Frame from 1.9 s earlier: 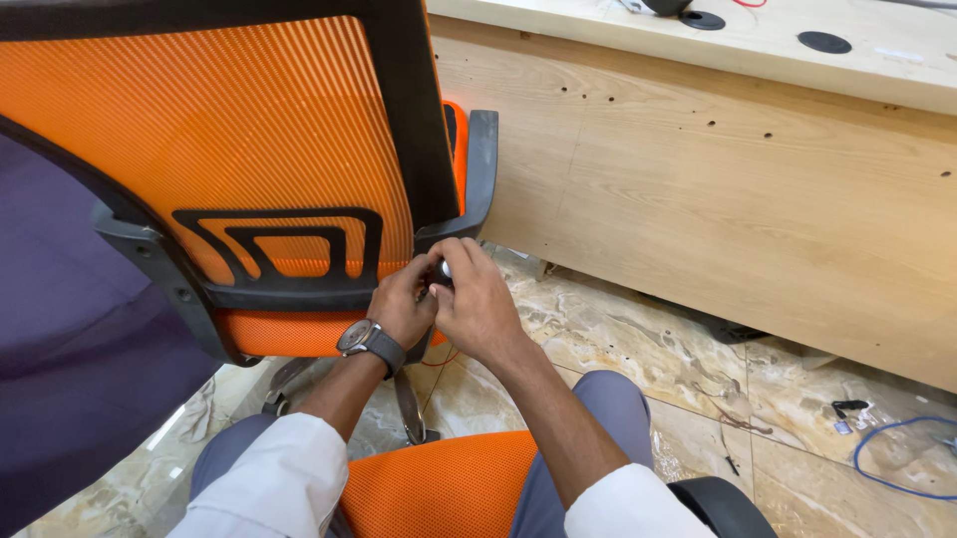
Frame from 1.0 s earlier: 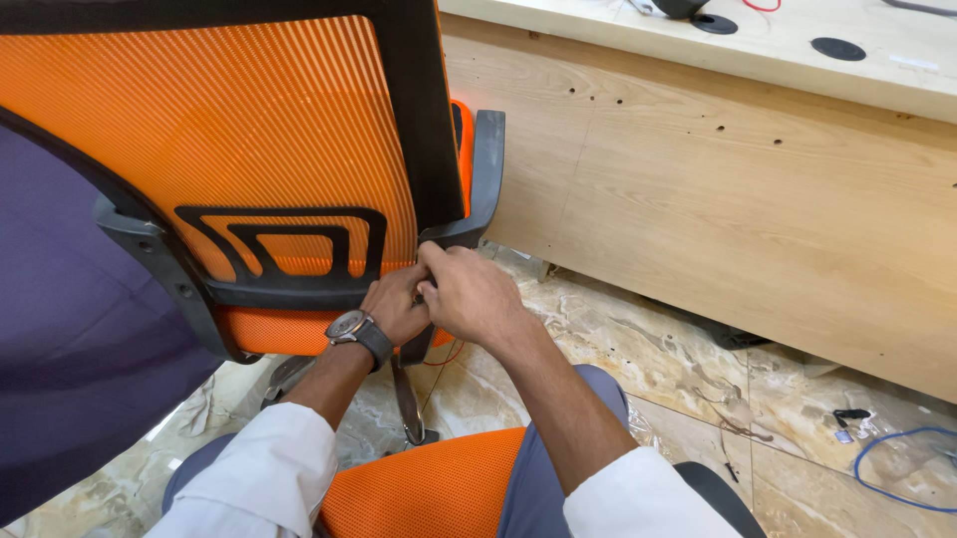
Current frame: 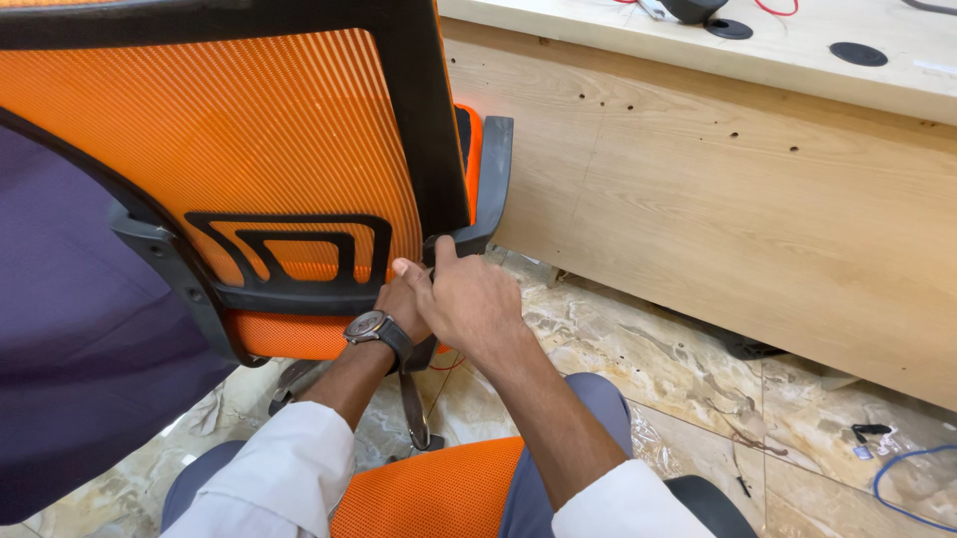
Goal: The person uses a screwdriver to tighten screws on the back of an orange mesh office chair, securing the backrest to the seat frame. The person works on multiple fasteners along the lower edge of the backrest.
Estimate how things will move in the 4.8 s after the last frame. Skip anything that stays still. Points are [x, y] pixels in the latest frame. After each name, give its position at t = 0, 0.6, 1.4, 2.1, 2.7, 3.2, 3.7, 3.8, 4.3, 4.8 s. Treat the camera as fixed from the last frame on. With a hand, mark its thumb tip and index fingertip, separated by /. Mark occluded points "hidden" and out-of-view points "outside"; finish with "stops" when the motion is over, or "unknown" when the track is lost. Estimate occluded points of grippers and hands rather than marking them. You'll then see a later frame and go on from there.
black and red screwdriver with a white end cap: [431, 273] [440, 277] [451, 281] [464, 262] [465, 271] [466, 269] [470, 270] [471, 264] [466, 270] [458, 283]
left hand: [452, 298]/[436, 301] [462, 294]/[455, 294] [462, 292]/[459, 289] [453, 285]/[450, 279] [458, 293]/[451, 274] [457, 291]/[457, 271] [463, 293]/[462, 273] [462, 289]/[460, 268] [462, 291]/[458, 281] [459, 296]/[454, 282]
right hand: [407, 271]/[442, 267] [435, 278]/[449, 263] [443, 251]/[481, 228] [438, 268]/[463, 236] [449, 277]/[472, 235] [451, 266]/[476, 239] [458, 269]/[472, 239] [455, 259]/[480, 237] [451, 273]/[460, 253] [452, 298]/[446, 281]

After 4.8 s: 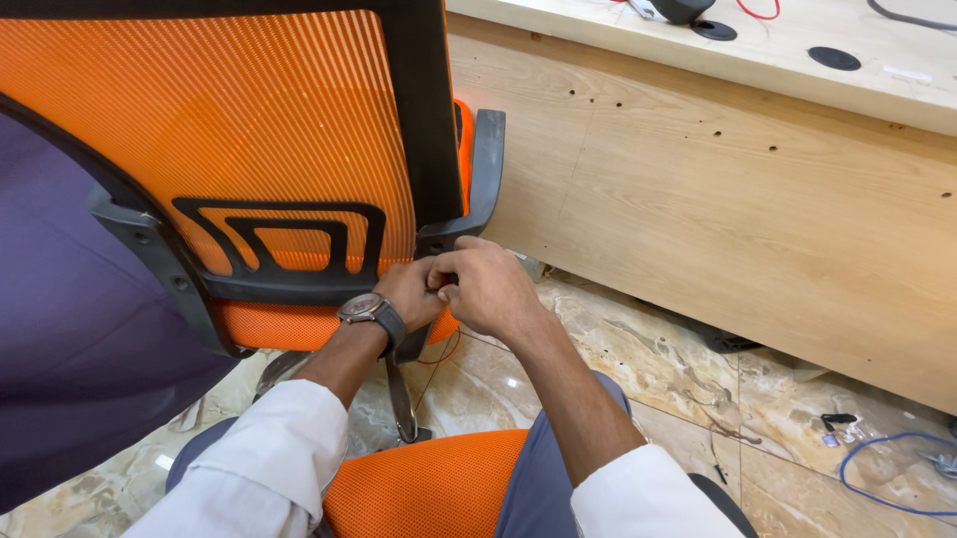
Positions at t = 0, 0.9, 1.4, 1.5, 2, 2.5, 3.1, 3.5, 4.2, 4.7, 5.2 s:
black and red screwdriver with a white end cap: [449, 278] [442, 271] [464, 261] [457, 267] [456, 272] [461, 270] [460, 266] [463, 271] [458, 276] [454, 258] [441, 263]
right hand: [444, 293]/[437, 276] [442, 252]/[468, 247] [452, 256]/[475, 222] [449, 251]/[471, 233] [447, 249]/[477, 237] [457, 277]/[463, 247] [451, 276]/[455, 247] [455, 278]/[462, 259] [456, 288]/[462, 265] [433, 244]/[473, 250] [427, 262]/[453, 245]

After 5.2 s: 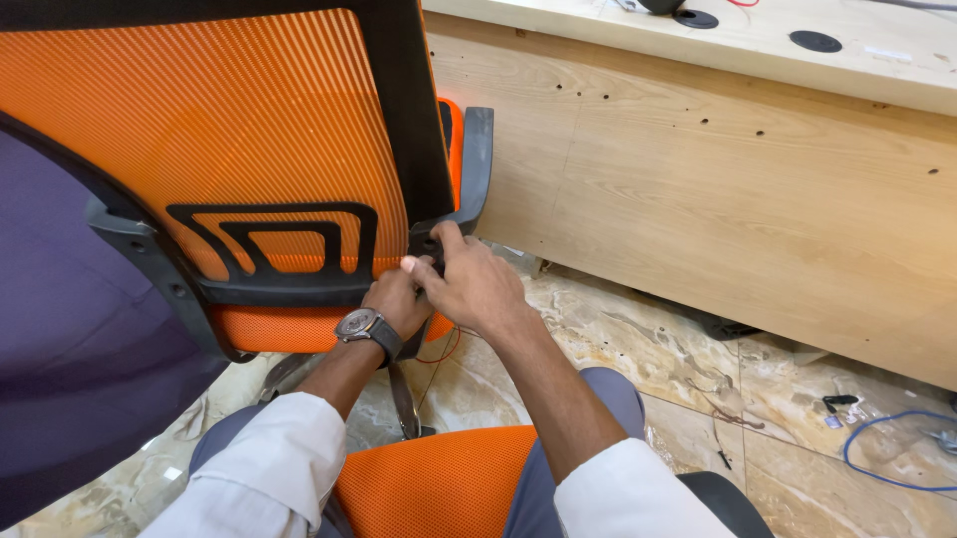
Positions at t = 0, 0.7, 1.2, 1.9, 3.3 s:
black and red screwdriver with a white end cap: [434, 263] [452, 259] [458, 258] [444, 261] [455, 248]
left hand: [439, 286]/[433, 274] [450, 285]/[443, 258] [449, 283]/[442, 263] [443, 285]/[433, 275] [444, 275]/[445, 252]
right hand: [419, 263]/[444, 244] [442, 253]/[464, 254] [440, 255]/[460, 238] [428, 261]/[455, 242] [436, 243]/[474, 248]

